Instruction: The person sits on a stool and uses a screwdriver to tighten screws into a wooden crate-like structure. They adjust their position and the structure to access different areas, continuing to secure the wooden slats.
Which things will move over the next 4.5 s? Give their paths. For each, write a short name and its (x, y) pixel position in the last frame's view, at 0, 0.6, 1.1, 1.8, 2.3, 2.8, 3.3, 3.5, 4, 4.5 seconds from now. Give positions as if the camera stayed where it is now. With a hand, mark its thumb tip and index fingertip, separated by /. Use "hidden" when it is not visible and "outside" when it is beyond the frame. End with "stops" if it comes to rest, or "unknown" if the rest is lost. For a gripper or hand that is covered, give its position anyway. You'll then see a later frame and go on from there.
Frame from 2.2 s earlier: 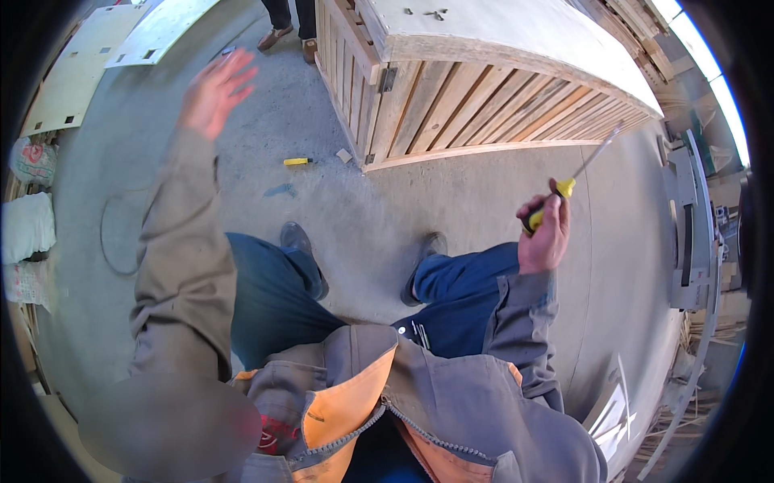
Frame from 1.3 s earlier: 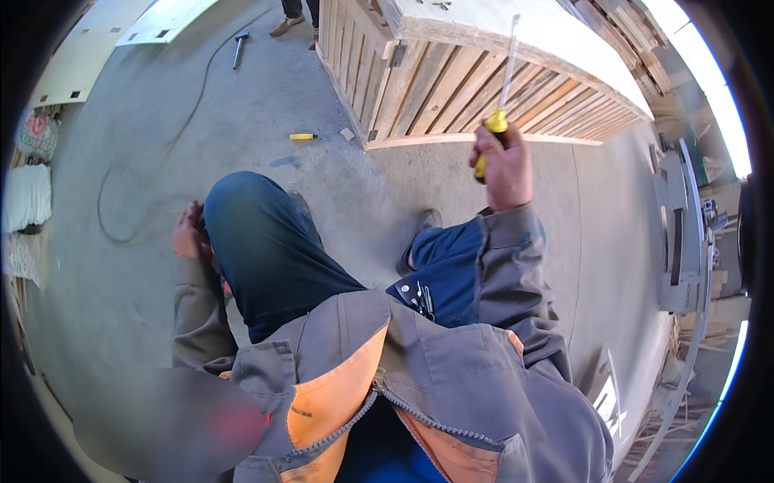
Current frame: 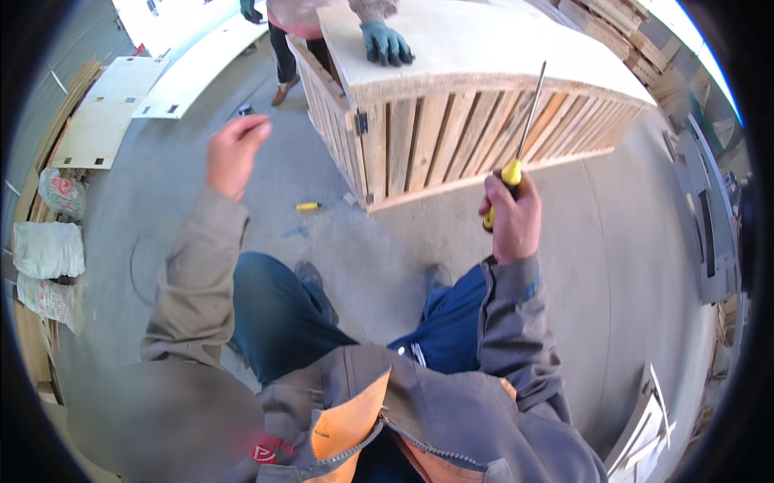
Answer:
yellow and black long screwdriver: (513, 171) (520, 204) (522, 209) (525, 213) (518, 211) (497, 205) (464, 200) (455, 199) (436, 198) (437, 197)
small metal screw: hidden hidden (372, 53) (362, 53) (352, 45) (319, 63) (301, 124) (299, 125) (284, 124) hidden
left hand: (265, 130)/(266, 124) (367, 55)/(361, 48) (367, 56)/(363, 48) (360, 55)/(357, 54) (350, 47)/(350, 50) (312, 68)/(319, 65) (298, 126)/(300, 123) (296, 125)/(296, 122) (281, 126)/(283, 124) (282, 127)/(285, 128)
right hand: (490, 181)/(493, 182) (503, 213)/(503, 206) (507, 218)/(507, 210) (512, 219)/(512, 215) (505, 222)/(506, 215) (482, 216)/(486, 211) (449, 214)/(456, 211) (439, 211)/(446, 209) (421, 212)/(429, 210) (423, 211)/(431, 209)

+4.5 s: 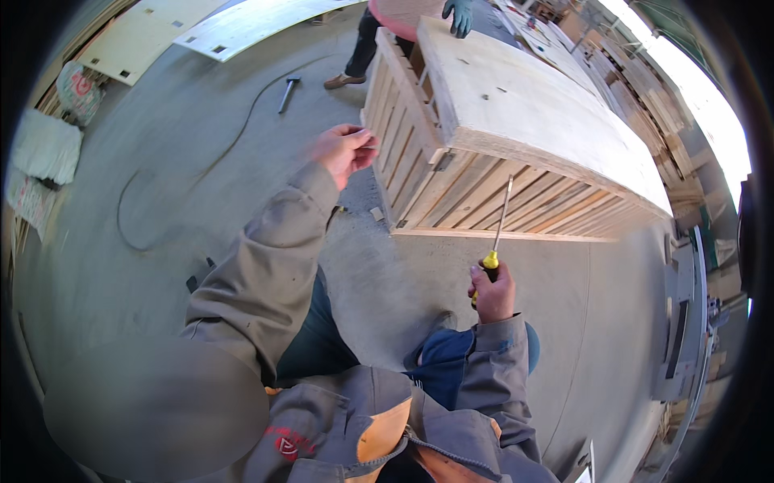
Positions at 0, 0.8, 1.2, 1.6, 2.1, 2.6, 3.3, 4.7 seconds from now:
yellow and black long screwdriver: (491, 260) (534, 277) (532, 236) (468, 250) (449, 251) (410, 235) (334, 233) (508, 118)
left hand: (368, 132)/(369, 133) (338, 128)/(343, 126) (326, 135)/(329, 139) (332, 200)/(332, 202) (292, 264)/(292, 269) (349, 239)/(363, 245) (308, 255)/(319, 255) (406, 65)/(407, 69)
right hand: (475, 268)/(481, 267) (522, 278)/(524, 273) (515, 249)/(519, 237) (466, 260)/(470, 250) (445, 259)/(443, 249) (395, 242)/(397, 242) (326, 238)/(338, 236) (487, 114)/(505, 112)

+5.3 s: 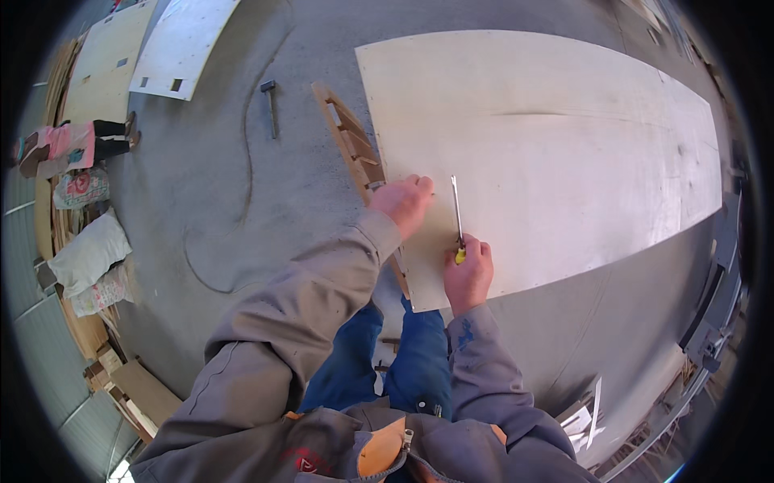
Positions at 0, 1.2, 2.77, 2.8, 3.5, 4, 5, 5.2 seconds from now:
yellow and black long screwdriver: (461, 251) (479, 249) (419, 378) (408, 379) (401, 396) (423, 380) stops
folding wooden stool with blue woven seat: (387, 356) (387, 356) (387, 356) (387, 356) (387, 356) (411, 343) stops
flat metal hasp plate: (348, 248) (348, 248) (348, 248) (348, 248) (348, 248) (349, 242) (348, 246) (333, 242)
left hand: (430, 200)/(422, 193) (448, 69)/(447, 73) (240, 229)/(240, 237) (242, 226)/(242, 235) (347, 243)/(343, 236) stops
right hand: (453, 252)/(462, 235) (465, 249)/(476, 233) (412, 366)/(414, 369) (404, 368)/(406, 371) (399, 387)/(405, 393) (415, 369)/(423, 382) (412, 372)/(422, 379) (409, 371)/(420, 376)

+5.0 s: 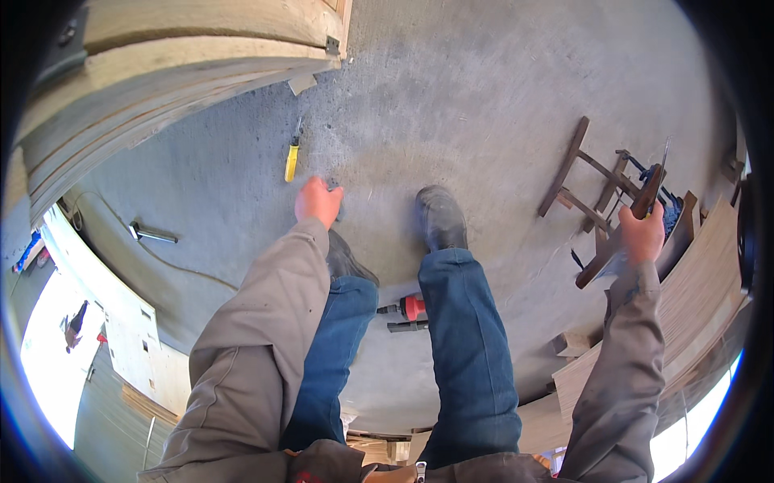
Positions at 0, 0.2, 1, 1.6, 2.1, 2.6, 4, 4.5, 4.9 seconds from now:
folding wooden stool with blue woven seat: (611, 199) (620, 206) hidden hidden hidden (91, 318) (72, 108) (72, 123) (90, 132)
flat metal hasp plate: (334, 187) (297, 221) (137, 412) (36, 337) hidden hidden hidden hidden hidden
left hand: (338, 191)/(323, 188) (334, 192)/(325, 193) (133, 400)/(132, 406) (38, 336)/(36, 329) unknown
right hand: (629, 208)/(648, 198) (625, 213)/(644, 200) (574, 456)/(626, 421) outside (117, 427)/(138, 439) (63, 329)/(77, 342) (54, 165)/(55, 169) (69, 181)/(71, 185) (84, 215)/(86, 218)

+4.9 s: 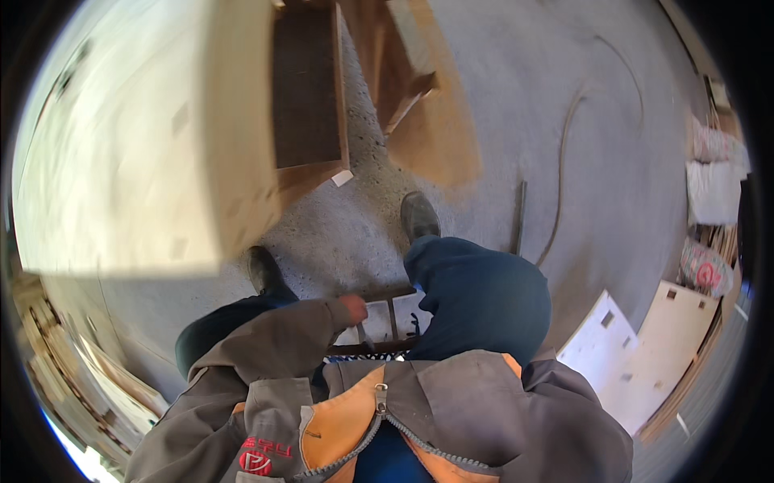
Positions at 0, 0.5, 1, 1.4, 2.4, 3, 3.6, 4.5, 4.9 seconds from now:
yellow and black long screwdriver: hidden (545, 248) (576, 124) (443, 122) (349, 137) (364, 144) (360, 144) (349, 136) (333, 125)
flat metal hasp plate: hidden (406, 274) (312, 267) (300, 270) (310, 274) (319, 220) hidden hidden hidden
slatted wooden crate door: (417, 85) (417, 85) (417, 85) (395, 63) (358, 63) (365, 33) (349, 23) (379, 13) (380, 18)
left hand: (362, 317)/(361, 316) (374, 277)/(380, 268) (296, 290)/(302, 275) (284, 288)/(284, 277) (288, 266)/(289, 267) (311, 203)/(288, 207) (322, 208)/(304, 179) (324, 193)/(317, 164) (315, 186)/(301, 161)
right hand: (483, 330)/(488, 330) (524, 252)/(524, 252) (547, 139)/(543, 107) (407, 126)/(399, 98) (314, 160)/(309, 129) (341, 172)/(328, 135) (339, 165)/(323, 119) (332, 167)/(317, 121) (319, 159)/(308, 119)

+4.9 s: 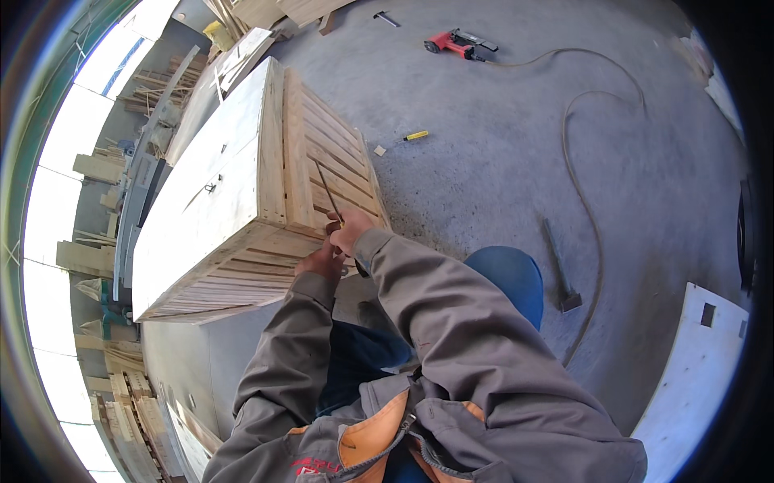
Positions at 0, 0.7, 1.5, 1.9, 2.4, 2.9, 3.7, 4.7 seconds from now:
yellow and black long screwdriver: (340, 219) (359, 211) (361, 223) (362, 223) (362, 223) (365, 223) (360, 228) (380, 267)
slatted wooden crate door: (329, 159) (329, 162) (330, 163) (328, 162) (328, 161) (331, 162) (330, 165) (335, 201)
left hand: (344, 258)/(334, 245) (340, 261)/(332, 232) (340, 261)/(332, 232) (341, 260)/(332, 232) (340, 260)/(333, 232) (340, 257)/(332, 229) (334, 260)/(329, 233) (341, 267)/(332, 247)
right hand: (333, 236)/(329, 219) (352, 228)/(356, 217) (357, 237)/(362, 230) (357, 237)/(361, 231) (356, 237)/(360, 230) (360, 237)/(364, 231) (356, 243)/(359, 236) (368, 270)/(369, 248)

